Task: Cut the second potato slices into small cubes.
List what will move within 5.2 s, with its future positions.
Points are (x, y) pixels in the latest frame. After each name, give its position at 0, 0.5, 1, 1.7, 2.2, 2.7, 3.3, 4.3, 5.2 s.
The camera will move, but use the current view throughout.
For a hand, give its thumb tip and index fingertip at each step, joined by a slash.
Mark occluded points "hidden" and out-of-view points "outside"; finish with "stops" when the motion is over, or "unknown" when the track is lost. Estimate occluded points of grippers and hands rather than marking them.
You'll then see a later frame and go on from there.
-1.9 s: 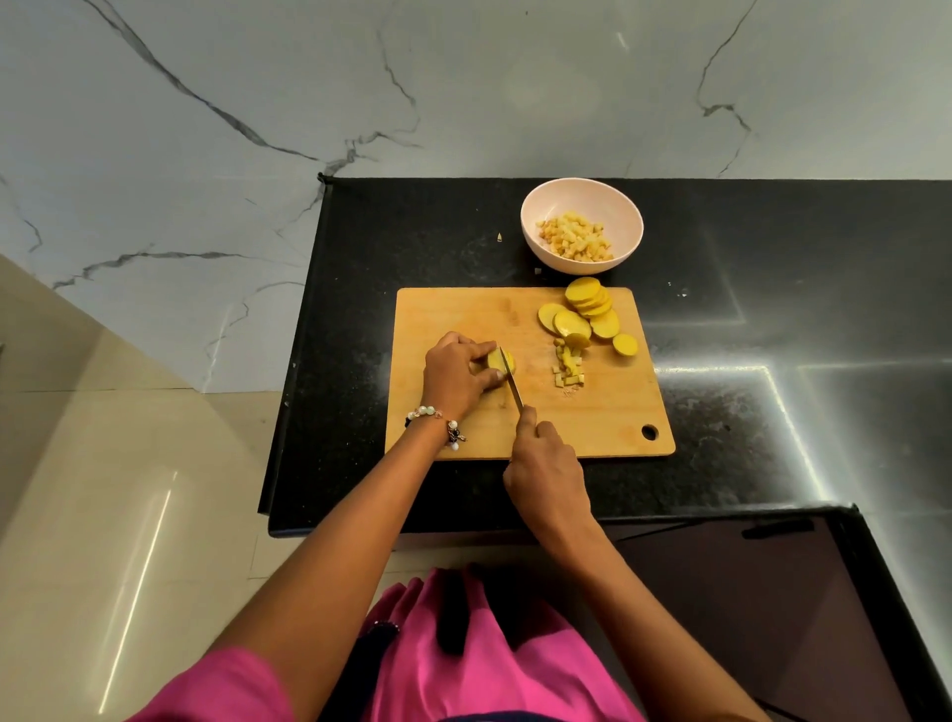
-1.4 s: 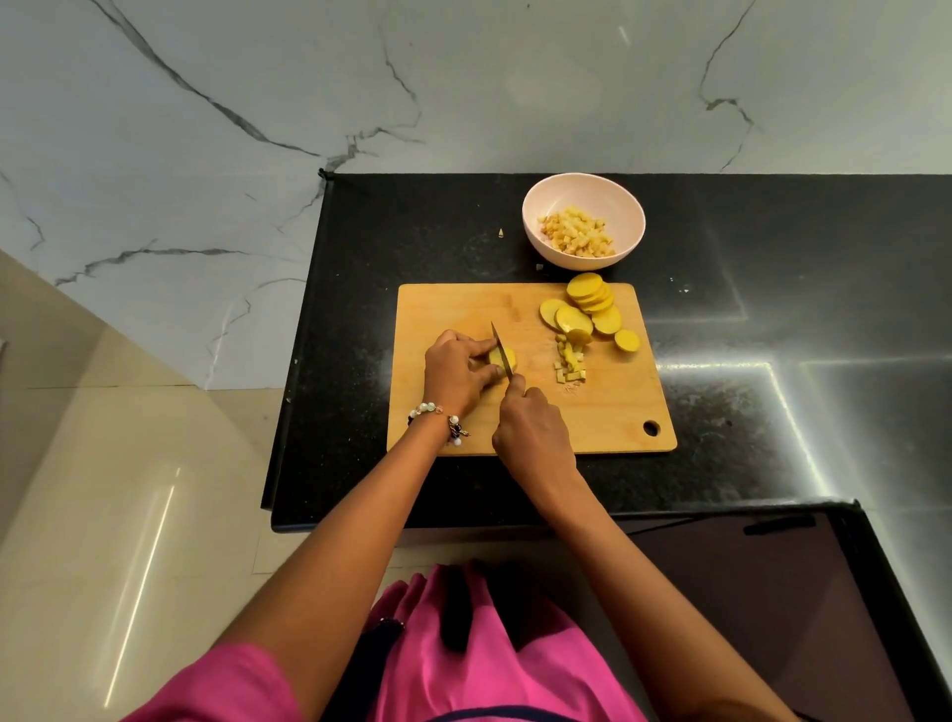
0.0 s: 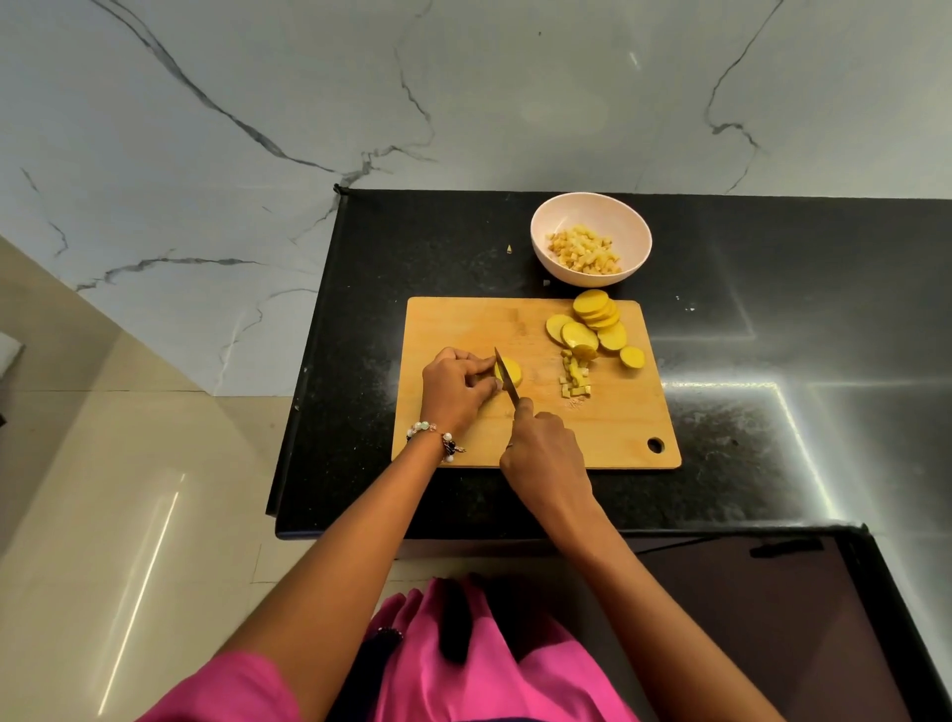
small kitchen knife: (509, 383) (507, 396) (553, 379) (531, 380) (520, 371) (524, 382) (516, 383) (514, 396) (511, 397)
left hand: (498, 380)/(488, 355) (498, 376)/(488, 358) (530, 366)/(490, 358) (514, 386)/(506, 347) (514, 381)/(502, 352) (512, 382)/(500, 351) (510, 381)/(501, 353) (506, 380)/(493, 355) (501, 377)/(488, 352)
right hand: (524, 432)/(526, 388) (524, 449)/(526, 401) (569, 416)/(560, 408) (539, 423)/(542, 383) (536, 416)/(538, 376) (538, 437)/(543, 388) (530, 435)/(533, 390) (531, 456)/(533, 401) (529, 449)/(532, 397)

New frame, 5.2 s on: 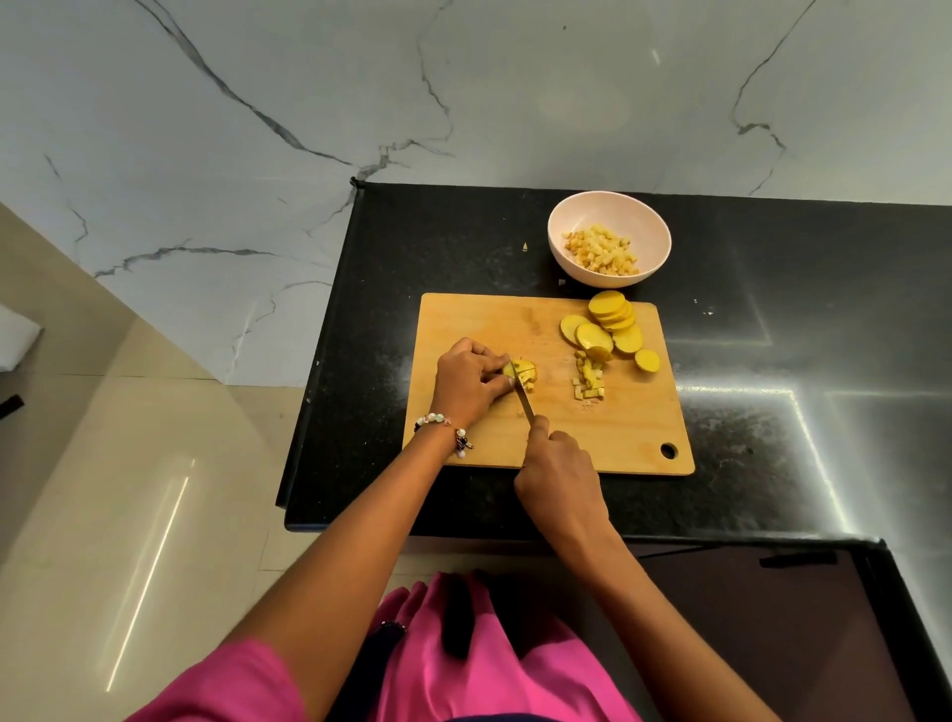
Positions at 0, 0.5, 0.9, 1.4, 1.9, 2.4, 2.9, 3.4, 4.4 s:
small kitchen knife: (524, 397) (515, 374) (515, 389) (500, 384) (571, 384) (625, 369) (632, 356) (620, 351) (524, 365)
small round potato slice: (519, 374) (520, 372) (520, 373) (518, 376) (581, 377) stops
round yellow potato slice: (571, 327) (571, 327) (571, 327) (571, 327) (571, 327) (571, 327) (584, 333) (561, 313) (504, 357)
left hand: (513, 376)/(502, 351) (505, 374)/(498, 358) (507, 373)/(498, 362) (451, 354)/(462, 333) (476, 350)/(484, 335) (576, 315)/(574, 307) (597, 336)/(585, 320) (558, 301)/(548, 297) (515, 369)/(503, 330)
right hand: (541, 451)/(545, 397) (529, 427)/(535, 376) (532, 449)/(535, 396) (511, 437)/(519, 389) (579, 436)/(589, 393) (632, 407)/(638, 378) (636, 393)/(638, 364) (626, 386)/(619, 368) (535, 407)/(538, 377)

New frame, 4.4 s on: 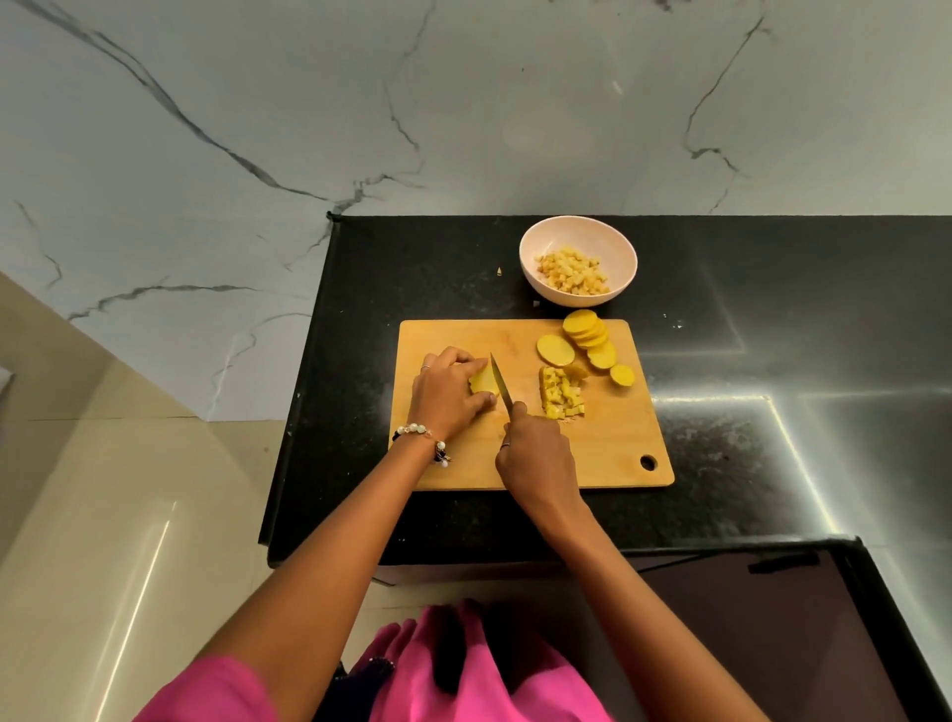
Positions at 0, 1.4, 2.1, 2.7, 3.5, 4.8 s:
small kitchen knife: (503, 387) (492, 383) (485, 376) (483, 380) (476, 381) (522, 380)
left hand: (495, 391)/(481, 353) (489, 394)/(478, 358) (486, 391)/(475, 354) (477, 391)/(467, 357) (468, 387)/(462, 363) (505, 388)/(487, 349)
right hand: (515, 428)/(517, 398) (502, 431)/(508, 391) (497, 418)/(502, 382) (498, 427)/(502, 382) (493, 428)/(496, 383) (528, 415)/(528, 401)

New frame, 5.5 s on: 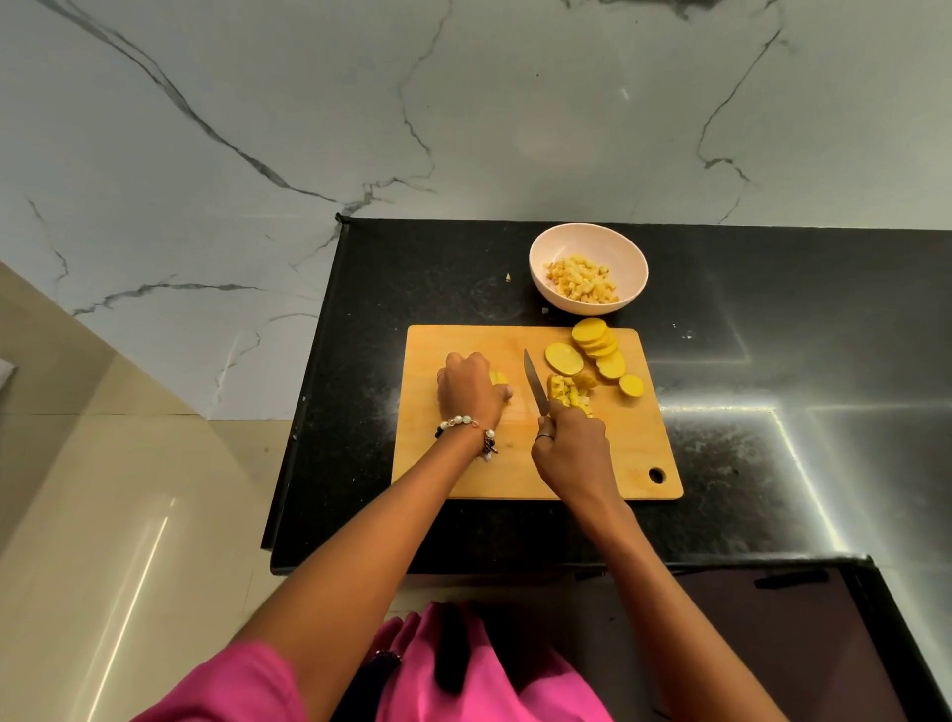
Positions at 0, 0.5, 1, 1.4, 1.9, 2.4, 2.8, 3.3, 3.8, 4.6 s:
small kitchen knife: (537, 387) (537, 382) (528, 392) (523, 389) (512, 394) (512, 404) (522, 400) (503, 392) (503, 404) (500, 401)
left hand: (509, 381)/(482, 364) (514, 385)/(472, 369) (502, 406)/(505, 360) (504, 405)/(495, 361) (503, 402)/(489, 360) (506, 399)/(491, 368) (496, 408)/(484, 368) stops
right hand: (547, 418)/(542, 411) (548, 411)/(542, 403) (539, 424)/(535, 405) (530, 430)/(533, 389) (522, 433)/(526, 394) (529, 461)/(530, 411) (537, 450)/(541, 401) (522, 440)/(522, 395) (521, 461)/(526, 412) (517, 454)/(521, 405)

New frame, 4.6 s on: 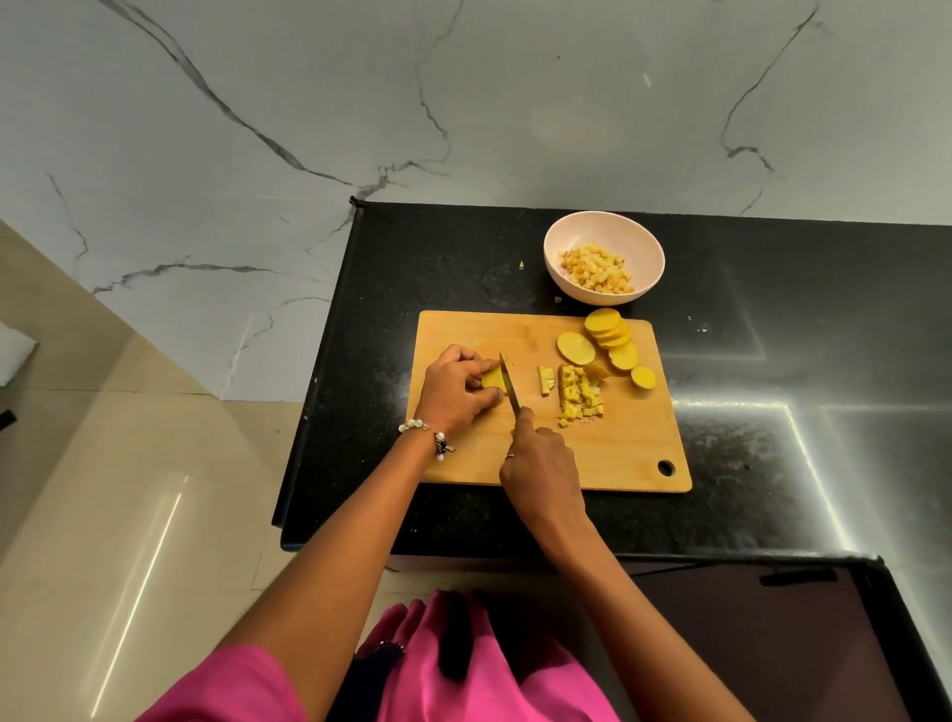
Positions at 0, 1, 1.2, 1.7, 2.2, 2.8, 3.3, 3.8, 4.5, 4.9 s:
small kitchen knife: (510, 389) (510, 396) (507, 384) (543, 393) (504, 386) (502, 394) (530, 389) (502, 389) (510, 397) (535, 390)
right hand: (526, 442)/(531, 393) (523, 455)/(530, 407) (522, 438)/(529, 393) (550, 448)/(565, 403) (520, 437)/(524, 390) (517, 451)/(524, 403) (538, 447)/(548, 401) (518, 448)/(523, 397) (520, 452)/(528, 406) (543, 446)/(553, 398)

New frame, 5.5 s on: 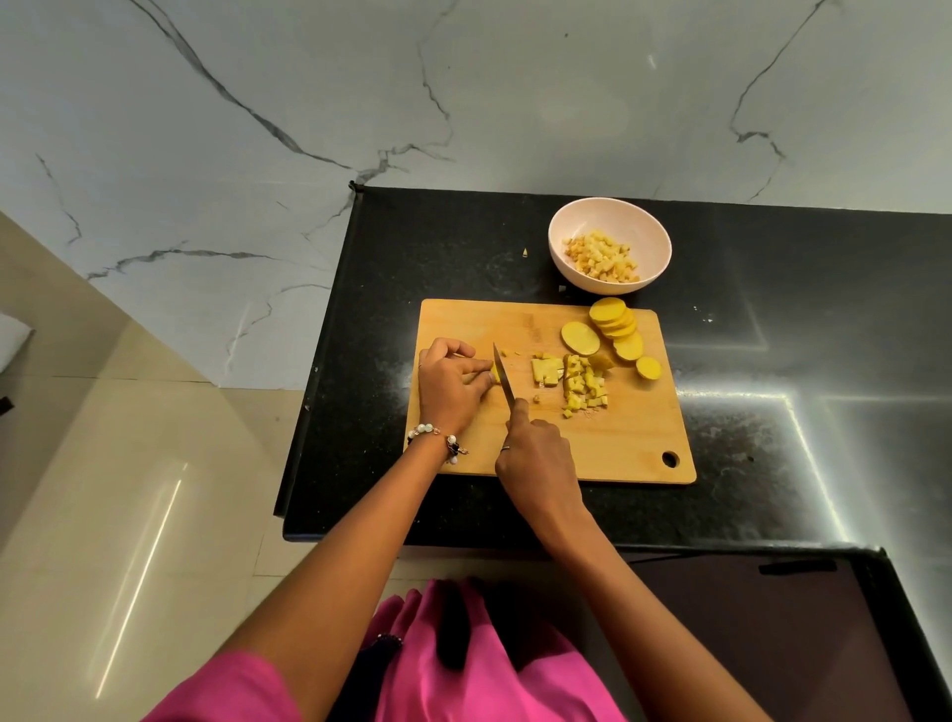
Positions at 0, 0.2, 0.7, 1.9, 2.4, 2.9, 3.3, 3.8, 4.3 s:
small kitchen knife: (504, 380) (501, 375) (508, 392) (558, 391) (626, 377) (629, 370) (595, 367) (601, 378) (531, 386)
round yellow potato slice: (494, 372) (493, 371) (496, 371) (569, 375) stops
round yellow potato slice: (580, 338) (580, 338) (580, 338) (580, 338) (589, 334) (590, 331) (568, 329) (536, 335) (505, 377)
left hand: (493, 371)/(484, 357) (494, 371)/(485, 358) (480, 365)/(479, 354) (474, 349)/(484, 340) (589, 323)/(576, 307) (588, 337)/(575, 316) (559, 330)/(550, 321) (535, 349)/(522, 319) (506, 394)/(493, 345)
right hand: (518, 435)/(524, 386) (516, 427)/(519, 385) (518, 451)/(526, 398) (566, 437)/(574, 401) (628, 400)/(625, 387) (633, 394)/(627, 379) (600, 397)/(605, 373) (604, 408)/(609, 381) (540, 421)/(544, 387)

